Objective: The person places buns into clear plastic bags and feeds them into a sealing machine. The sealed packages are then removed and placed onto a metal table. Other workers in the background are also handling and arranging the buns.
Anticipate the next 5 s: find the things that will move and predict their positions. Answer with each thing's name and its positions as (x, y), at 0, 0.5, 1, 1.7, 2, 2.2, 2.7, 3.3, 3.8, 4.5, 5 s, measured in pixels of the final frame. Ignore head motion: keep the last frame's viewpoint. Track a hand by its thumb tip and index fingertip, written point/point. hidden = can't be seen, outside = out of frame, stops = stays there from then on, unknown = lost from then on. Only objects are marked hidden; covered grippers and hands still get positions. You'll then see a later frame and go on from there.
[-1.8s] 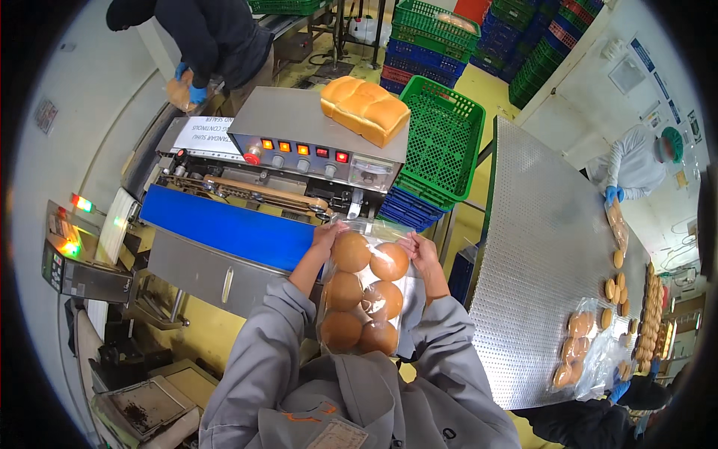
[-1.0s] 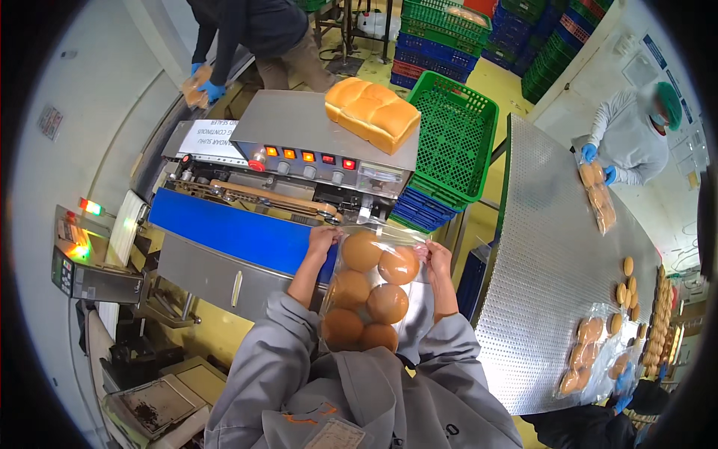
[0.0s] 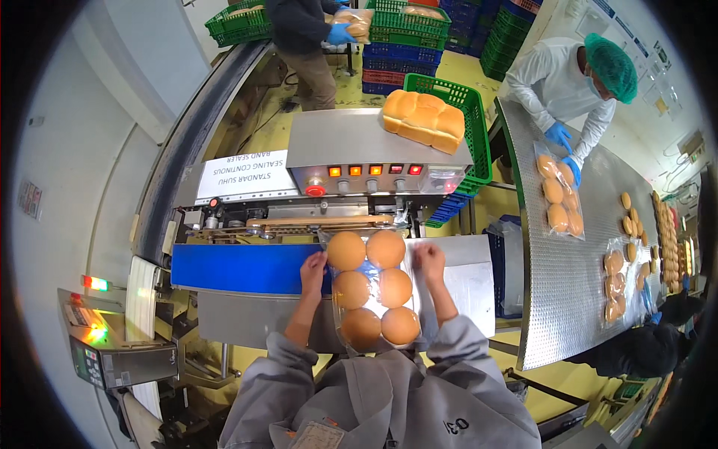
clear bag of six buns: (374, 288) (321, 293) (281, 291) (243, 290) (230, 292) (221, 296) (180, 340) (122, 402) (127, 323) (247, 100) (247, 100)
clear bag of six buns: (560, 194) (560, 194) (560, 194) (560, 194) (560, 194) (560, 194) (560, 194) (560, 194) (560, 194) (576, 197) (582, 217)
left hand: (324, 256)/(322, 255) (292, 303)/(298, 305) (253, 300)/(263, 301) (217, 298)/(229, 299) (208, 304)/(220, 303) (202, 308)/(213, 307) (188, 363)/(194, 356) (146, 373)/(149, 369) (241, 342)/(241, 339) (429, 328)/(439, 319) (486, 274)/(488, 269)
right hand: (415, 246)/(417, 249) (344, 312)/(345, 301) (302, 314)/(302, 308) (262, 308)/(266, 307) (250, 309)/(254, 306) (242, 311)/(247, 308) (209, 339)/(213, 336) (231, 329)/(231, 330) (328, 305)/(324, 301) (542, 212)/(556, 207) (531, 245)/(551, 232)

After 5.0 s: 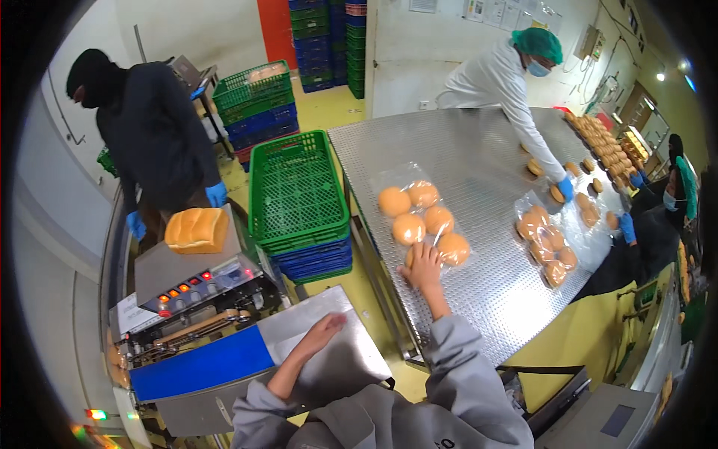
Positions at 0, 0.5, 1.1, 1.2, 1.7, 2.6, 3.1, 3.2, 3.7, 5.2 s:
clear bag of six buns: (423, 222) (429, 337) (327, 368) (321, 368) (325, 352) (319, 357) (326, 349) (326, 349) (316, 352) (219, 384)
left hand: (341, 327)/(347, 319) (378, 299)/(385, 299) (275, 320)/(278, 320) (269, 323)/(272, 323) (273, 308)/(277, 309) (263, 315)/(266, 313) (268, 312)/(271, 312) (268, 313)/(271, 312) (259, 316)/(262, 316) (208, 397)/(219, 395)
right hand: (402, 269)/(420, 243) (446, 327)/(452, 316) (335, 297)/(336, 300) (327, 296)/(326, 299) (336, 274)/(333, 278) (318, 281)/(316, 285) (331, 271)/(331, 275) (331, 271)/(331, 274) (327, 278)/(326, 281) (241, 394)/(246, 385)

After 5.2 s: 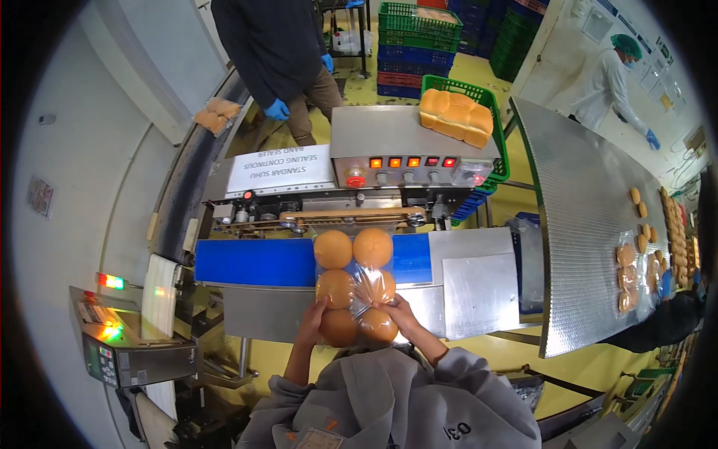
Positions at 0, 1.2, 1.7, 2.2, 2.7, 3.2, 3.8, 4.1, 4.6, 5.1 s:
clear bag of six buns: (355, 286) (222, 289) (205, 295) (168, 330) (162, 423) hidden hidden hidden (330, 90) (330, 90)
clear bag of six buns: (627, 277) (627, 277) (627, 277) (627, 277) (627, 277) (627, 277) (627, 277) (628, 277) (623, 278) (591, 307)
left hand: (325, 298)/(334, 299) (241, 297)/(253, 297) (230, 308)/(240, 307) (213, 352)/(220, 348) (163, 402)/(167, 398) (217, 328)/(233, 327) (468, 276)/(468, 277) (483, 278)/(482, 280) (492, 271)/(490, 271) (531, 285)/(529, 284)
right hand: (376, 304)/(379, 295) (290, 302)/(295, 295) (267, 304)/(273, 295) (235, 337)/(238, 328) (247, 332)/(250, 329) (299, 301)/(299, 298) (576, 272)/(578, 272) (620, 275)/(622, 276) (617, 276)/(624, 278) (579, 308)/(588, 306)

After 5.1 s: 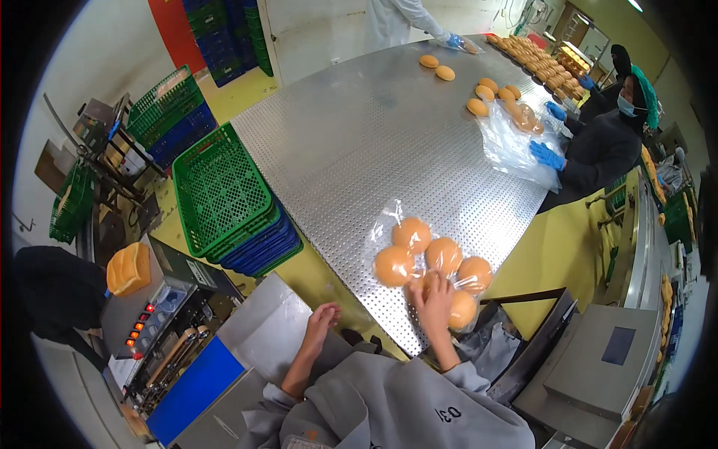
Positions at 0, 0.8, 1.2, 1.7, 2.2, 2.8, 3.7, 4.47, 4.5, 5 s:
clear bag of six buns: (432, 273) (407, 284) (311, 324) (290, 353) (276, 365) (284, 353) (281, 344) (283, 341) (281, 343) (257, 357)
left hand: (332, 310)/(336, 304) (342, 283)/(347, 284) (232, 305)/(243, 305) (229, 327)/(234, 328) (240, 326)/(239, 323) (226, 324)/(229, 324) (223, 324)/(224, 322) (227, 326)/(230, 326) (225, 327)/(229, 327) (207, 345)/(208, 343)
right hand: (414, 287)/(431, 271) (377, 230)/(383, 228) (300, 258)/(306, 258) (274, 284)/(273, 285) (233, 325)/(224, 323) (262, 279)/(261, 282) (254, 267)/(253, 272) (271, 264)/(270, 270) (269, 265)/(269, 271) (238, 283)/(239, 288)

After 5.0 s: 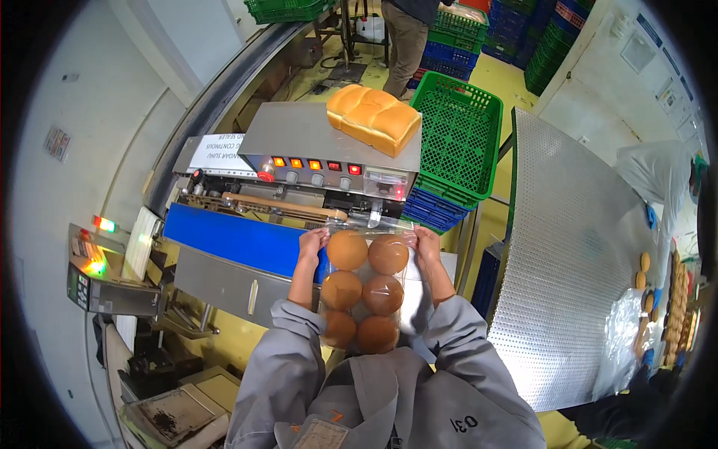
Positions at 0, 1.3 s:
clear bag of six buns: (362, 291) (263, 268)
left hand: (325, 230)/(327, 230) (237, 272)/(243, 275)
right hand: (415, 225)/(410, 229) (273, 284)/(287, 278)

